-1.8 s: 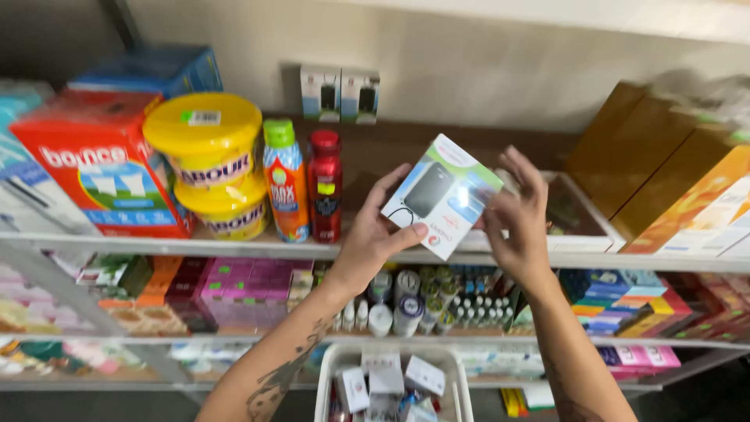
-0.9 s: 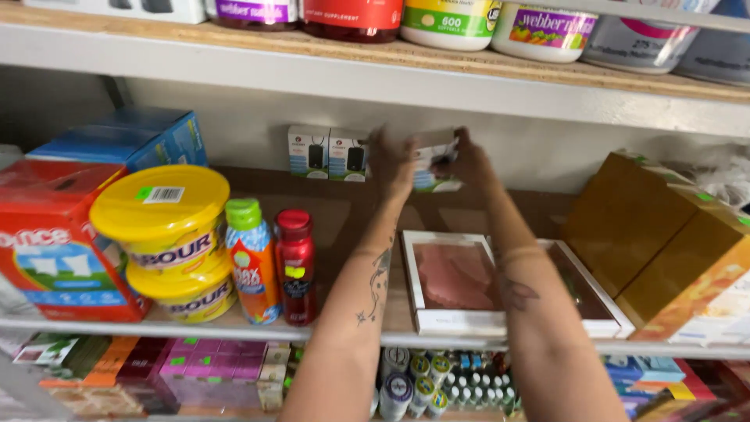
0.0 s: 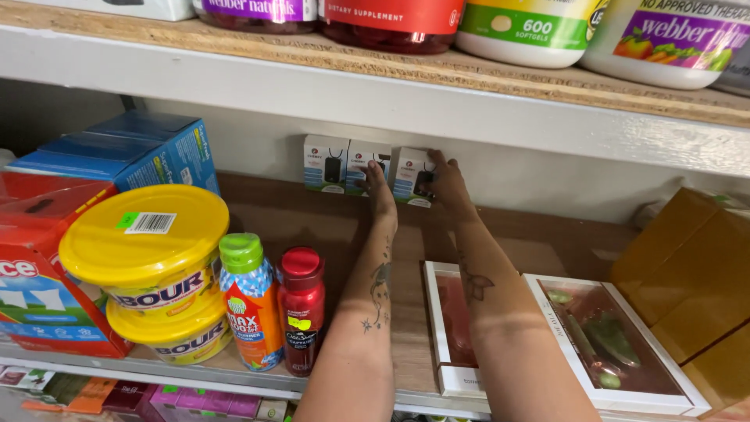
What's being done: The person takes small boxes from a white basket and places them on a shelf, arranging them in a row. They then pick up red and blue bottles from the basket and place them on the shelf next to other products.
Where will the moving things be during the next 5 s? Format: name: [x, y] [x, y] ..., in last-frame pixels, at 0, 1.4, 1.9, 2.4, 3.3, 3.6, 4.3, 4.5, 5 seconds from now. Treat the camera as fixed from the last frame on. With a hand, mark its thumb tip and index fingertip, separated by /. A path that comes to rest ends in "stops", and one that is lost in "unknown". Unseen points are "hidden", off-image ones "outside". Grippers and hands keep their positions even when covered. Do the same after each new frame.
small white Cherry box: outside outside outside outside [498, 184] [469, 188] [451, 177] [452, 177] hidden
left hand: [370, 164]/[360, 166] [500, 360]/[494, 331] outside outside [459, 190]/[439, 163] [440, 197]/[406, 168] [449, 201]/[410, 172] [445, 197]/[411, 172] unknown
right hand: [423, 188]/[429, 152] [528, 382]/[532, 356] outside outside [503, 197]/[523, 151] [476, 196]/[491, 161] [446, 177]/[466, 158] [449, 186]/[463, 158] [572, 276]/[567, 274]

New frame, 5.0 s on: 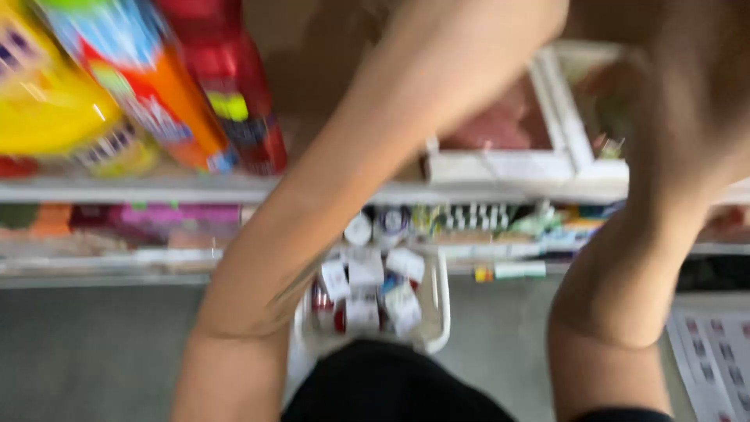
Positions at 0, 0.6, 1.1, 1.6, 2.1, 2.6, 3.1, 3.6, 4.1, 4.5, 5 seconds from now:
small white Cherry box: [402, 307] [394, 289] [411, 289] [451, 306] outside outside outside outside outside outside outside
right hand: [663, 30]/[645, 33] [386, 310]/[405, 269] [423, 271]/[409, 277] [477, 251]/[442, 263] [628, 189]/[690, 114] outside outside outside outside outside outside

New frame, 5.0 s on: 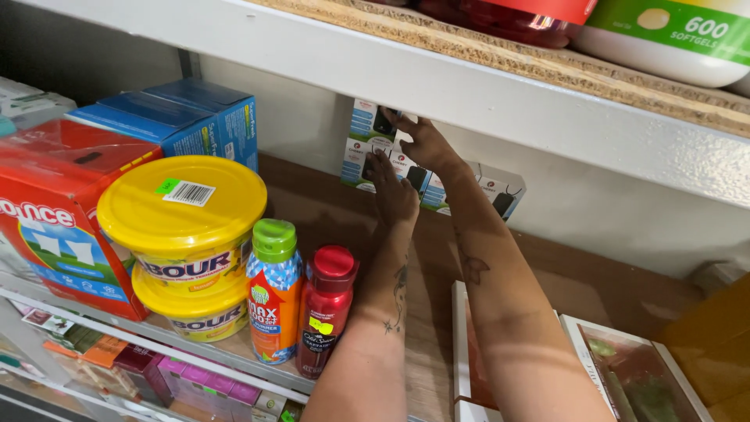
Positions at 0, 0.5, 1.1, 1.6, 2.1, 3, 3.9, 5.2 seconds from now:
small white Cherry box: [374, 120] [373, 119] [379, 145] stops
small white Cherry box: outside outside outside outside outside outside [657, 410] [427, 141]
left hand: [403, 179]/[378, 150] [404, 180]/[379, 151] [406, 185]/[381, 155] [415, 167]/[393, 148] unknown
right hand: [405, 148]/[383, 107] [402, 150]/[383, 107] [529, 167]/[535, 162] [519, 186]/[541, 148] outside outside outside/[640, 402] [449, 151]/[456, 130]

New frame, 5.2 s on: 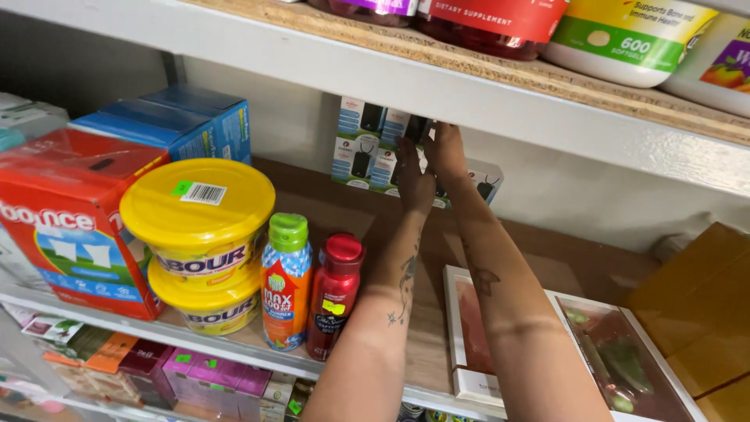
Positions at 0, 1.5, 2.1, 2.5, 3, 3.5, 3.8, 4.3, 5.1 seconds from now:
small white Cherry box: [407, 128] [425, 148] [417, 143] [415, 142] [408, 137] [399, 130] [400, 130] [399, 128] [418, 129]
left hand: [433, 163]/[407, 138] [435, 179]/[408, 149] [406, 161]/[380, 149] [415, 158]/[385, 137] [404, 168]/[383, 141] [400, 175]/[380, 142] [403, 176]/[383, 142] [405, 178]/[386, 142] [479, 368]/[474, 310]
right hand: [427, 135]/[433, 115] [432, 150]/[440, 115] [419, 155]/[440, 148] [419, 151]/[447, 126] [416, 144]/[433, 127] [414, 156]/[412, 123] [412, 164]/[420, 117] [427, 168]/[415, 123] [473, 164]/[468, 126]

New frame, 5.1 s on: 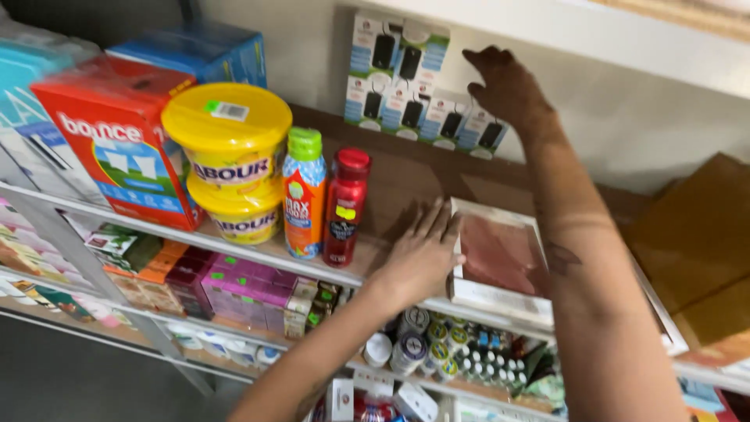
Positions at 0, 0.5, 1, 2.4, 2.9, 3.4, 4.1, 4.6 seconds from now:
left hand: [464, 259]/[462, 214] [450, 259]/[443, 229] [449, 260]/[443, 231] [435, 259]/[440, 232] [442, 255]/[444, 228] [396, 387]/[388, 381] outside [343, 383]/[333, 356]
right hand: [470, 89]/[466, 50] [416, 69]/[431, 27] [431, 71]/[448, 26] [420, 77]/[452, 43] [430, 72]/[458, 13] [507, 365]/[490, 335] [349, 398]/[370, 371] [393, 392]/[384, 378]

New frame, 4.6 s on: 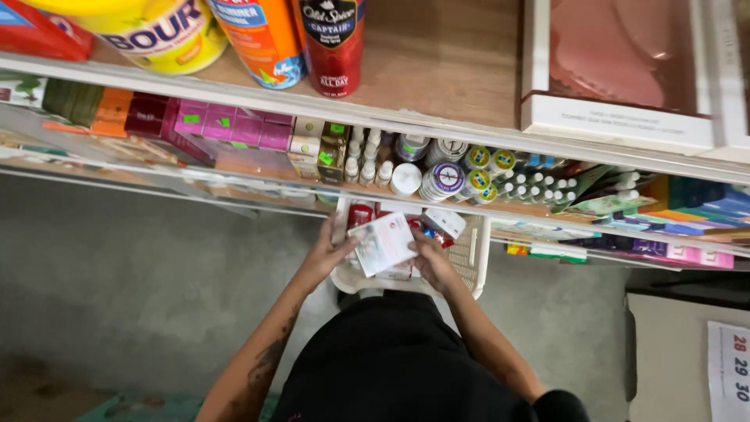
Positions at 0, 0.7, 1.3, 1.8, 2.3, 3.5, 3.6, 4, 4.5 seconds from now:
small white Cherry box: [383, 244] [436, 274] [702, 186] outside outside hidden hidden hidden hidden
small white Cherry box: [396, 271] [396, 271] [396, 271] [396, 271] [396, 271] [396, 271] [396, 271] [403, 257] [395, 255]
left hand: [357, 243]/[344, 214] [409, 308]/[417, 328] [589, 138]/[650, 101] outside outside unknown
right hand: [412, 244]/[402, 227] [487, 292]/[474, 214] [630, 233]/[685, 129] outside outside [664, 20]/outside [641, 201]/[643, 175] [412, 261]/[418, 254] [395, 252]/[401, 252]

